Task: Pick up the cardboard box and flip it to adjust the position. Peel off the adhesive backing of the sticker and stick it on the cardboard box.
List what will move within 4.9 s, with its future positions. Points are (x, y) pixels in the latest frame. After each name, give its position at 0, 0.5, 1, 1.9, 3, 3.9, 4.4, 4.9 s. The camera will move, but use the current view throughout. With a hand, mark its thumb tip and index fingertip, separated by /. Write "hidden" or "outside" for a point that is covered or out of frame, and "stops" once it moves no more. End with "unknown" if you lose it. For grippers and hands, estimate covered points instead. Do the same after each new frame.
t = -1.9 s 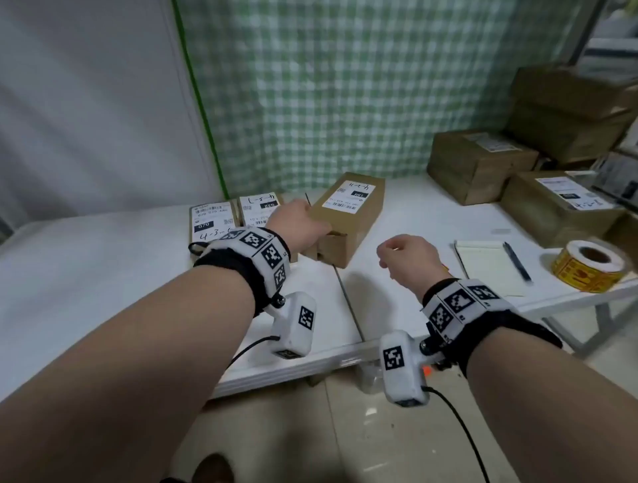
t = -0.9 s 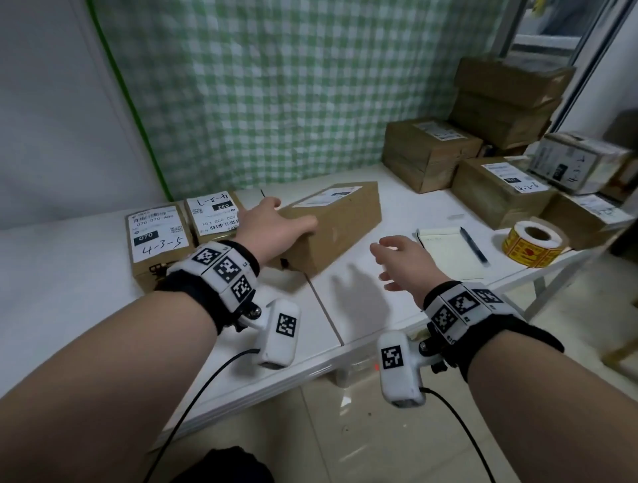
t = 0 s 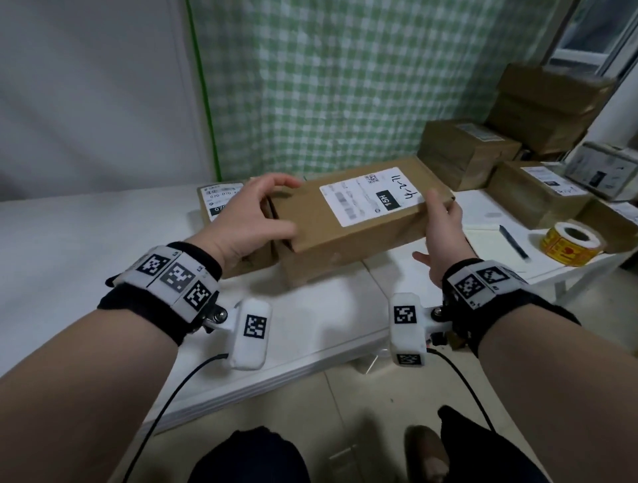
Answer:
long brown cardboard box: (356, 217) (353, 252) (375, 246) (422, 228) (406, 248) stops
yellow and red fragile sticker: hidden hidden hidden (441, 243) (429, 203) (348, 247) (352, 251) (377, 257)
left hand: (297, 232)/(298, 184) (326, 275)/(326, 226) (313, 301)/(332, 239) (362, 254)/(331, 208) (339, 255)/(324, 216) (345, 253)/(338, 229) (349, 258)/(339, 230) (373, 269)/(372, 268)
right hand: (432, 189)/(441, 196) (366, 226)/(373, 215) (383, 227)/(397, 210) (444, 252)/(442, 251) (420, 227)/(420, 229) (363, 266)/(362, 270) (368, 267)/(369, 273) (370, 267)/(374, 273)

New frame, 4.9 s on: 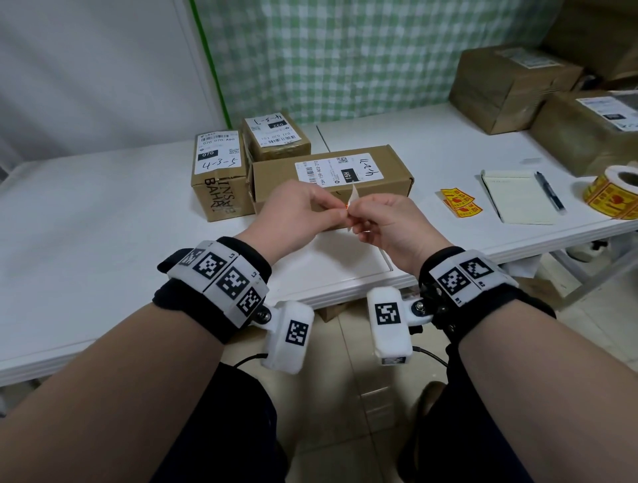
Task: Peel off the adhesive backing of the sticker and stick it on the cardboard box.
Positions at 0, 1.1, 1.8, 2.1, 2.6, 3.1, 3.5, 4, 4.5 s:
yellow and red fragile sticker: (352, 200) (345, 202) (343, 217) (346, 208) (347, 216) (353, 224) (359, 220) (360, 213) (363, 220)
left hand: (346, 211)/(347, 212) (341, 207)/(343, 219) (341, 207)/(345, 214) (341, 200)/(342, 210) (350, 204)/(355, 220) (348, 212)/(352, 221) (366, 200)/(359, 211) (361, 196)/(366, 206) (366, 196)/(367, 209)
right hand: (347, 211)/(347, 216) (343, 218)/(344, 222) (345, 204)/(352, 216) (351, 200)/(359, 209) (354, 211)/(366, 220) (350, 195)/(350, 214) (354, 183)/(355, 204) (361, 186)/(353, 200) (366, 195)/(365, 213)

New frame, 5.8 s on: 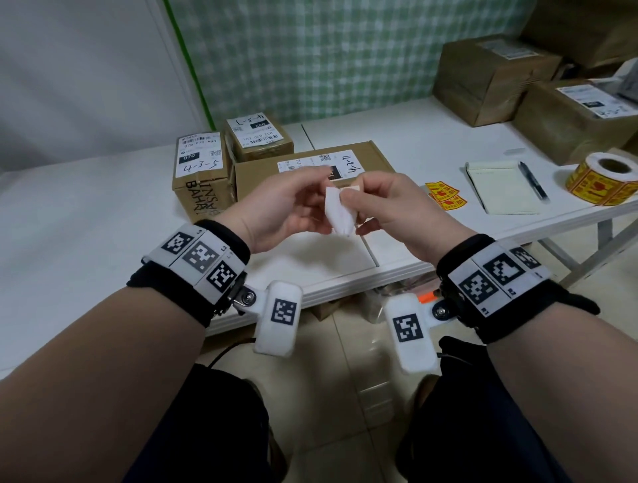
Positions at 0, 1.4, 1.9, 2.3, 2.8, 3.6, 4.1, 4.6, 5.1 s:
yellow and red fragile sticker: (339, 210) (340, 205) (335, 206) (331, 197) (333, 194) (327, 195) (318, 194) (333, 203) (345, 206)
white sticker backing paper: hidden hidden (352, 204) (361, 187) (364, 179) (367, 182) (412, 190) (386, 224) hidden
left hand: (330, 176)/(341, 195) (347, 201)/(356, 205) (340, 197)/(355, 194) (337, 181)/(352, 193) (353, 203)/(356, 200) (339, 219)/(363, 193) (329, 213)/(344, 192) (344, 220)/(345, 204) (345, 189)/(350, 205)
right hand: (341, 193)/(351, 206) (331, 195)/(340, 200) (348, 182)/(349, 193) (337, 194)/(331, 193) (340, 191)/(338, 198) (359, 177)/(338, 183) (402, 199)/(406, 192) (390, 218)/(391, 217) (345, 210)/(358, 215)

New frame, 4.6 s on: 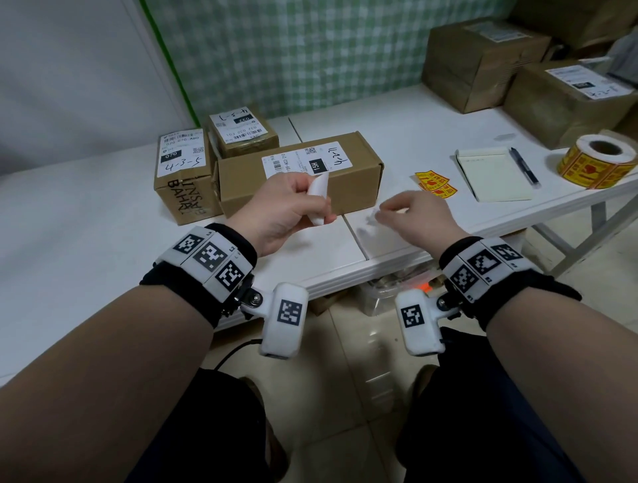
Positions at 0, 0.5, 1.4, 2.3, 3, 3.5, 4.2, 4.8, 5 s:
long brown cardboard box: (300, 168) (300, 168) (288, 185) (272, 201) (258, 199) (265, 204) (261, 197) stops
yellow and red fragile sticker: (318, 197) (329, 200) (337, 173) (291, 148) (280, 160) stops
white sticker backing paper: (375, 216) hidden hidden hidden (356, 223) (356, 223) hidden hidden hidden
left hand: (330, 214)/(329, 198) (329, 182)/(335, 198) (251, 195)/(223, 163) (285, 185)/(265, 141) (290, 184)/(283, 143) (291, 185)/(286, 149) (290, 183)/(285, 151) (278, 203)/(264, 139) (288, 213)/(260, 149)
right hand: (378, 210)/(380, 209) (329, 204)/(344, 208) (348, 177)/(353, 178) (308, 150)/(316, 163) (298, 159)/(305, 161) (296, 162)/(311, 148) (295, 175)/(312, 149) (266, 202)/(274, 163) (285, 202)/(295, 161)

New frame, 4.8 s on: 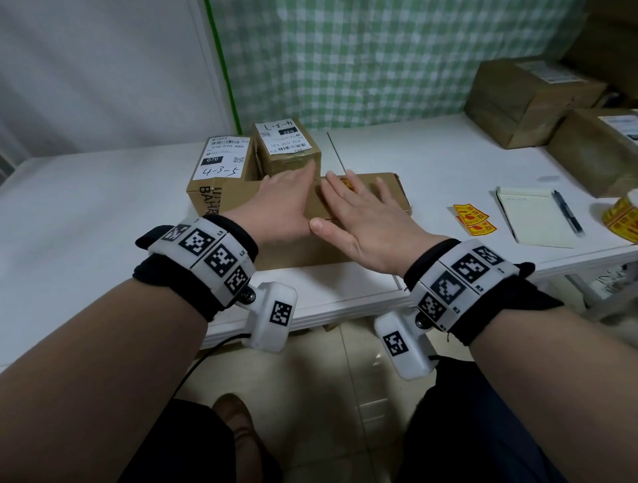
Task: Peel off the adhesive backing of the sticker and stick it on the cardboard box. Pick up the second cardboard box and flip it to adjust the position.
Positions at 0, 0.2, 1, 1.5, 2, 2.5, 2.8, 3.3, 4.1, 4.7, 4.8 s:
long brown cardboard box: (314, 221) (314, 221) (366, 114) (391, 125) (379, 132) (384, 142) stops
small taped cardboard box: (287, 146) (287, 146) (289, 149) (290, 151) (289, 151) (302, 163) (305, 166) (322, 166) (348, 187) (335, 199) (335, 201)
left hand: (319, 222)/(313, 157) (328, 233)/(307, 166) (343, 148)/(359, 69) (312, 158)/(312, 137) (308, 161)/(318, 137) (328, 164)/(330, 162) (334, 173)/(314, 157) (307, 142)/(301, 142) (301, 174)/(323, 159) (302, 179)/(312, 169) (301, 183)/(306, 168)
right hand: (313, 222)/(321, 182) (331, 224)/(342, 182) (396, 167)/(405, 82) (400, 153)/(404, 117) (365, 158)/(359, 149) (331, 142)/(322, 154) (342, 142)/(340, 141) (359, 129)/(356, 136) (382, 141)/(374, 155) (379, 175)/(380, 184) (380, 178)/(371, 192)

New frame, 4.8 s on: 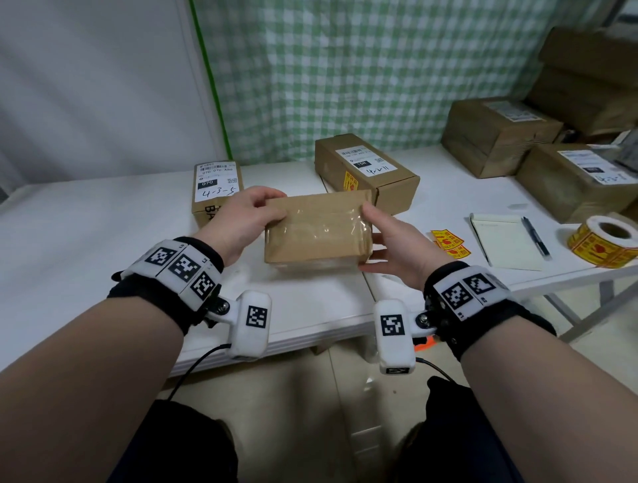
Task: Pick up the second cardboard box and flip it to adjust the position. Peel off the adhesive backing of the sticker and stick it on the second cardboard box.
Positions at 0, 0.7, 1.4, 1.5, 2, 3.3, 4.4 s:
small taped cardboard box: (318, 228) (331, 240) (330, 237) (328, 237) (300, 217) stops
yellow and red fragile sticker: (448, 240) (436, 239) (428, 238) (428, 235) (346, 250) (318, 262) (322, 287)
left hand: (285, 211)/(290, 198) (332, 243)/(316, 212) (348, 244)/(331, 198) (344, 246)/(327, 199) (321, 236)/(327, 224) (318, 264)/(319, 249) (331, 279)/(332, 282)
right hand: (358, 207)/(352, 219) (426, 237)/(426, 230) (438, 245)/(434, 239) (436, 238)/(434, 226) (362, 254)/(356, 241) (334, 269)/(334, 272) (330, 282)/(332, 288)

